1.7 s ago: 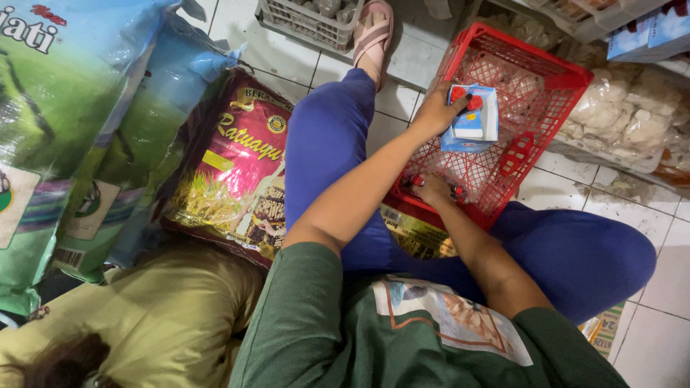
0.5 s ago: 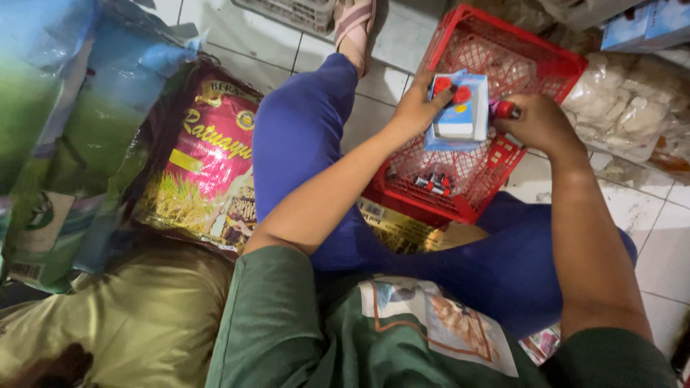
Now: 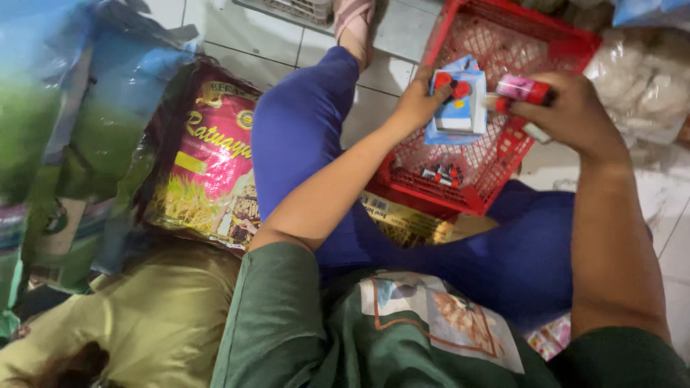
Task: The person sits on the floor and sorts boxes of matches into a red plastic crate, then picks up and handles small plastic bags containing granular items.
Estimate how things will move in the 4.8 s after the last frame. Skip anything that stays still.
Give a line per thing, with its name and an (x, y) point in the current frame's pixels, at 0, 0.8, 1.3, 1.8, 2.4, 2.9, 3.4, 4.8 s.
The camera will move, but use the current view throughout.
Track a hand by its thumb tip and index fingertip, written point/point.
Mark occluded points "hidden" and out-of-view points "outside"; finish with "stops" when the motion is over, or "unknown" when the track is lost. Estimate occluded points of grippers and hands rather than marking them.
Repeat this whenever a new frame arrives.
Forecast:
small blue cardboard box: (458, 105) (457, 98) (459, 95) (458, 106) (451, 109) (445, 116) (447, 114) (454, 102)
red-capped bottle with pink label: (524, 89) (522, 62) (503, 57) (490, 82) (479, 92) (454, 103) (445, 107) (443, 94)
red-capped bottle with white label: (496, 103) (514, 109) (501, 103) (514, 125) (505, 132) (485, 145) (484, 140) (492, 79)
left hand: (449, 83)/(436, 60) (451, 77)/(443, 63) (456, 79)/(450, 64) (451, 86)/(442, 64) (441, 90)/(438, 77) (438, 90)/(434, 72) (442, 89)/(440, 82) (442, 79)/(436, 71)
right hand: (510, 106)/(507, 87) (515, 76)/(492, 77) (504, 66)/(490, 66) (489, 95)/(489, 96) (474, 107)/(477, 94) (455, 120)/(455, 97) (458, 115)/(457, 98) (512, 79)/(494, 68)

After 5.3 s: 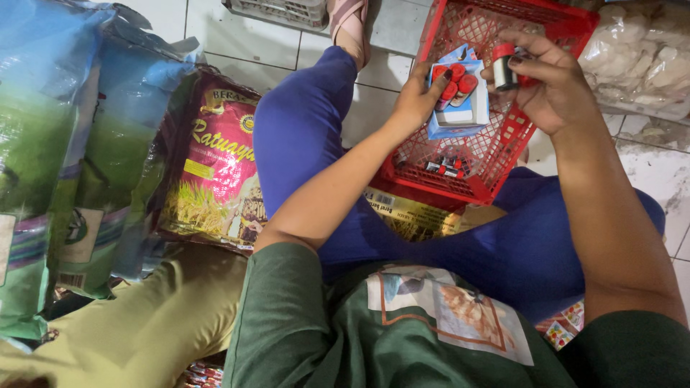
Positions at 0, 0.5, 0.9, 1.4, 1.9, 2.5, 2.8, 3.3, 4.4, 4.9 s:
red-capped bottle with white label: (502, 67) (487, 81) (454, 103) (452, 102) (451, 102) (450, 102) (450, 101) (452, 101) (454, 107) (457, 108)
red-capped dark bottle with white label: (515, 78) (511, 67) (487, 83) (504, 82) (506, 76) (493, 78) (482, 89) (462, 110) (466, 114) (469, 115)
right hand: (514, 68)/(506, 40) (484, 78)/(496, 61) (487, 73)/(492, 59) (511, 68)/(506, 50) (509, 95)/(496, 53) (499, 85)/(492, 55) (491, 93)/(485, 71) (519, 56)/(499, 63) (462, 135)/(468, 101) (465, 136)/(471, 105)

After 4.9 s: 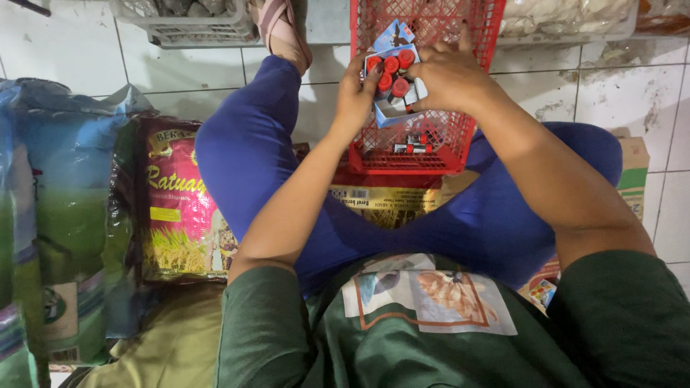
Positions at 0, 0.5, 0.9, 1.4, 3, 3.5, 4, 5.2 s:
small blue cardboard box: (394, 81) (383, 67) (382, 51) (385, 48) (388, 77) (387, 84) (386, 90) (393, 48)
red-capped dark bottle with white label: (415, 92) (402, 73) (403, 59) (404, 36) hidden hidden hidden hidden
bunch of small dark red-capped bottles: (412, 145) (412, 145) (412, 145) (412, 145) (412, 145) (409, 152) (400, 151) (430, 47)
left hand: (377, 67)/(374, 53) (369, 56)/(355, 37) (360, 34)/(353, 24) (360, 34)/(353, 25) (358, 54)/(356, 49) unknown
right hand: (417, 113)/(414, 81) (403, 93)/(400, 67) (397, 72)/(394, 52) (419, 35)/(415, 9) unknown

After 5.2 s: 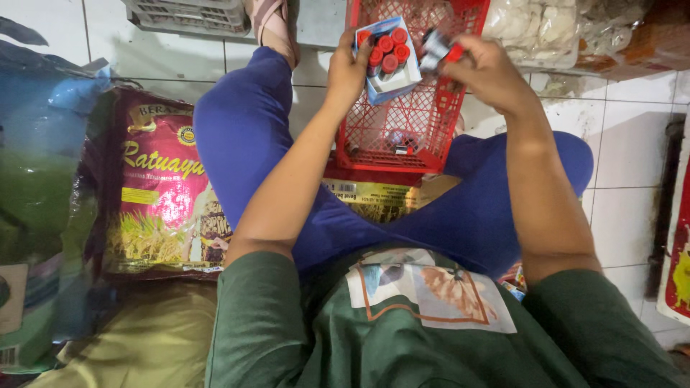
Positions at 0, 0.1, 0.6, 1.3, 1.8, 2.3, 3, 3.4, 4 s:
small blue cardboard box: (388, 59) (391, 62) (387, 64) (388, 64) (387, 69) (380, 77) (368, 67) (354, 67) (361, 79)
bunch of small dark red-capped bottles: (439, 52) (416, 68) (379, 61) (393, 74) (389, 83) (391, 95) (375, 78) (363, 76) (365, 74)
pair of small red-capped bottles with pale labels: (402, 148) (402, 148) (402, 148) (402, 148) (402, 148) (402, 148) (402, 148) (397, 156) (381, 143)
left hand: (370, 43)/(360, 30) (371, 42)/(362, 31) (368, 45)/(362, 35) (369, 44)/(362, 31) (375, 53)/(368, 38) (364, 66)/(362, 53) (338, 53)/(333, 39) (326, 49)/(317, 35) (330, 54)/(326, 61)
right hand: (443, 70)/(439, 54) (426, 80)/(420, 62) (399, 73)/(395, 50) (407, 76)/(409, 61) (389, 98)/(392, 82) (412, 97)/(419, 85) (409, 118)/(417, 108) (398, 161)/(403, 152) (375, 148)/(383, 145)

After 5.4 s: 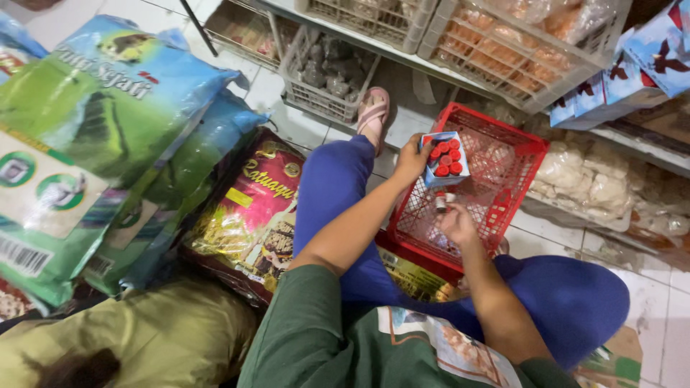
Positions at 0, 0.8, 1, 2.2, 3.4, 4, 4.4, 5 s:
small blue cardboard box: (444, 158) (443, 169) (441, 181) (437, 185) (446, 191) stops
pair of small red-capped bottles with pale labels: (443, 202) (488, 165) (481, 179) (456, 187) (465, 167) (452, 175) hidden hidden
left hand: (432, 144)/(427, 137) (430, 152)/(425, 144) (424, 167)/(419, 157) (428, 172)/(426, 163) (439, 178)/(439, 166) (435, 177)/(436, 165) (443, 179)/(435, 169) (445, 182)/(440, 172)
right hand: (449, 199)/(441, 194) (492, 165)/(491, 157) (478, 175)/(479, 169) (444, 190)/(449, 179) (466, 175)/(470, 163) (460, 177)/(476, 162) (456, 181)/(455, 175) (455, 181)/(462, 172)

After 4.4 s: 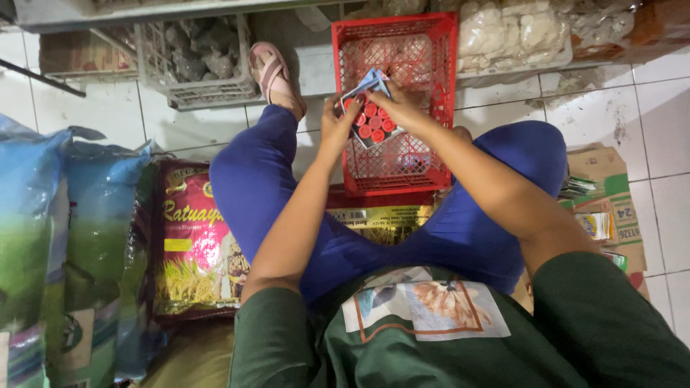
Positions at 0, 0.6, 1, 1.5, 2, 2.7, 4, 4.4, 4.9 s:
small blue cardboard box: (372, 116) (371, 114) (364, 104) (357, 96) (367, 94) (367, 106) (369, 120) (370, 92) (373, 100)
left hand: (357, 102)/(345, 93) (360, 105)/(352, 93) (343, 92)/(341, 86) (349, 94)/(329, 73) (350, 100)/(318, 71) (349, 103)/(336, 74) (382, 155)/(349, 113) (338, 123)/(313, 110) (343, 149)/(328, 147)
right hand: (372, 96)/(370, 86) (370, 98)/(373, 80) (372, 90)/(367, 85) (364, 80)/(358, 83) (371, 68)/(358, 67) (375, 91)/(362, 91) (379, 99)/(361, 96) (389, 77)/(374, 73) (388, 85)/(373, 84)

